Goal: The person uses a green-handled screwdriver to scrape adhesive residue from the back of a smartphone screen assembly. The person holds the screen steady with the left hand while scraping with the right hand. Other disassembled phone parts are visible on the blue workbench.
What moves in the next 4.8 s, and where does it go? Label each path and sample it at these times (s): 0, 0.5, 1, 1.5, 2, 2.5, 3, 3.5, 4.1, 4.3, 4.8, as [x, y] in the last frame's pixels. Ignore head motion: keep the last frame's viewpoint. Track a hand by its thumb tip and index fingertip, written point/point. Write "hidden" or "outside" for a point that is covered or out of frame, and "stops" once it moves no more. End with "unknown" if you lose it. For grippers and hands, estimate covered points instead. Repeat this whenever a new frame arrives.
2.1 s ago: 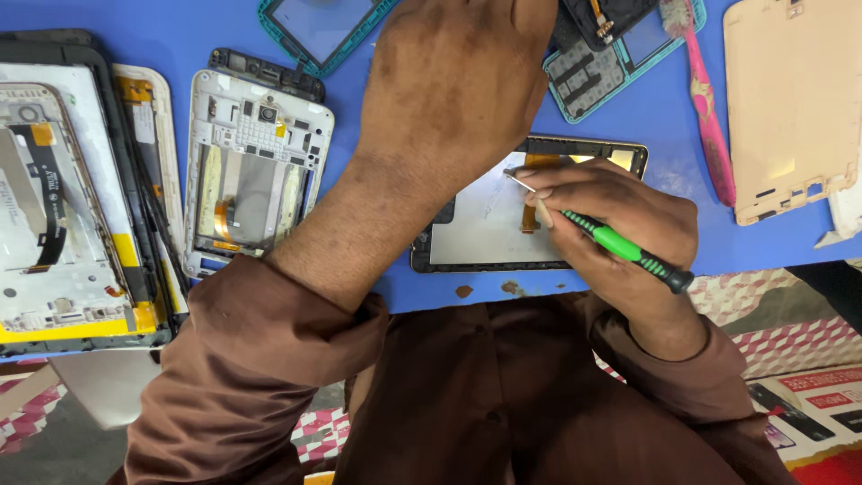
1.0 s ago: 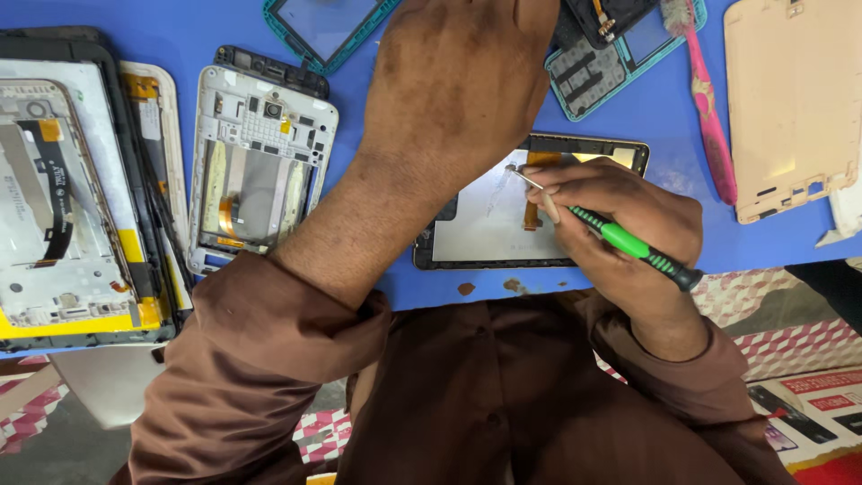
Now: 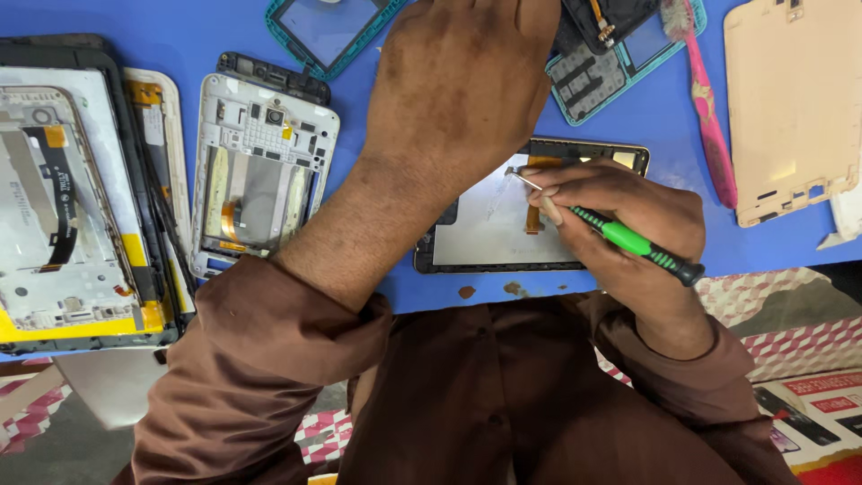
green-handled screwdriver: [613, 230] [626, 221] [613, 223] [629, 221] [611, 232] [632, 215] [610, 235] [605, 240] [607, 237] [613, 230] [608, 243]

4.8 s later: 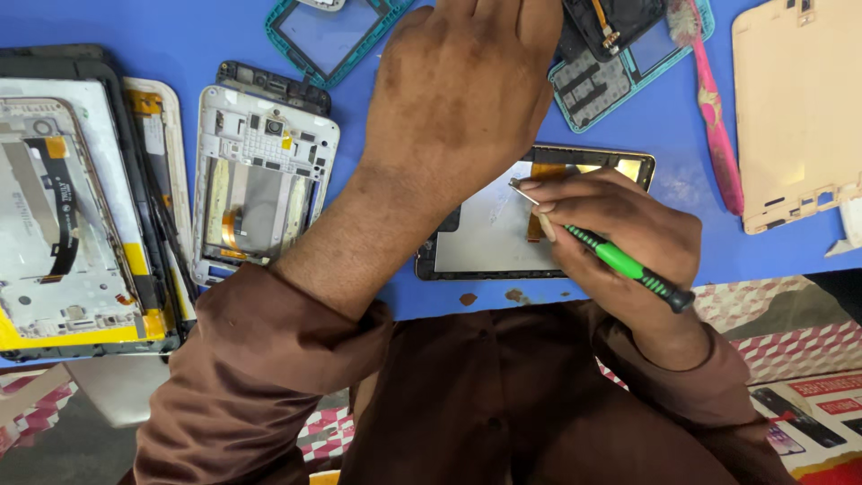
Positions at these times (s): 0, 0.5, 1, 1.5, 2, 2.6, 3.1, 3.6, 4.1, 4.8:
green-handled screwdriver: [607, 251] [616, 251] [623, 247] [613, 242] [610, 234] [676, 207] [798, 323] [778, 356] [743, 289] [759, 300]
left hand: [507, 55]/[515, 30] [513, 54]/[521, 30] [518, 55]/[525, 31] [510, 51]/[515, 28] [502, 45]/[514, 30] [510, 38]/[516, 30] [551, 70]/[566, 50] [485, 56]/[479, 51] [485, 46]/[480, 43] [494, 56]/[487, 51]
right hand: [542, 217]/[553, 209] [551, 212]/[562, 202] [554, 215]/[565, 207] [548, 199]/[565, 195] [543, 193]/[556, 181] [622, 201]/[617, 177] [790, 324]/[752, 295] [802, 327]/[768, 312] [768, 266]/[735, 257] [791, 284]/[752, 273]

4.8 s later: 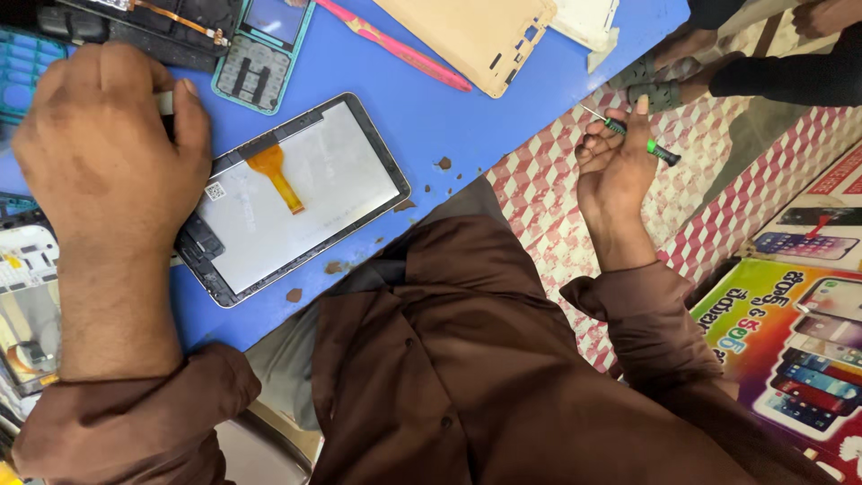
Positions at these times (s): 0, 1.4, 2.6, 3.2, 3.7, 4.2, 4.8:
green-handled screwdriver: [636, 137] [566, 168] [655, 154] [396, 218] [315, 273] [305, 250] [305, 240]
right hand: [649, 105]/[616, 116] [548, 156]/[554, 137] [696, 195]/[655, 153] [371, 221]/[347, 186] [295, 265]/[278, 252] [282, 250]/[265, 231] [284, 251]/[264, 231]

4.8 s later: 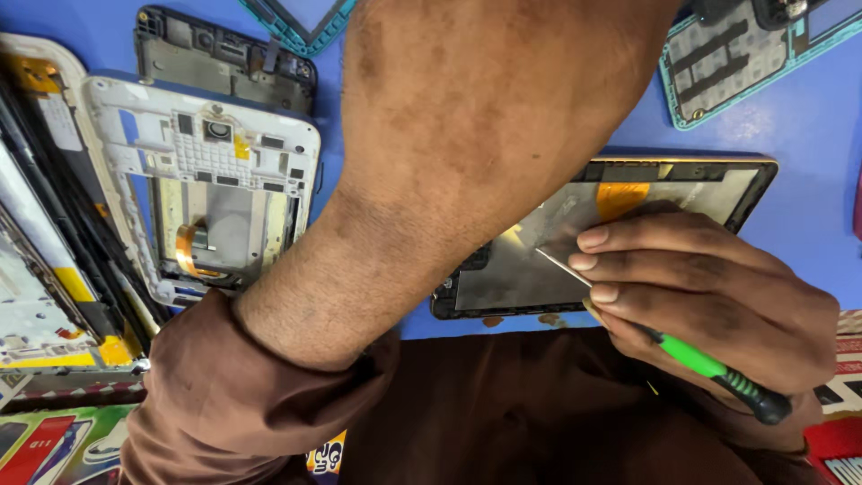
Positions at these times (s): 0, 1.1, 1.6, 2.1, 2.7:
green-handled screwdriver: [671, 345] [667, 344] [664, 331] [659, 328] [647, 347]
right hand: [581, 292]/[607, 278] [578, 273]/[603, 270] [587, 264]/[605, 263] [582, 276]/[599, 263] [568, 305]/[585, 293]

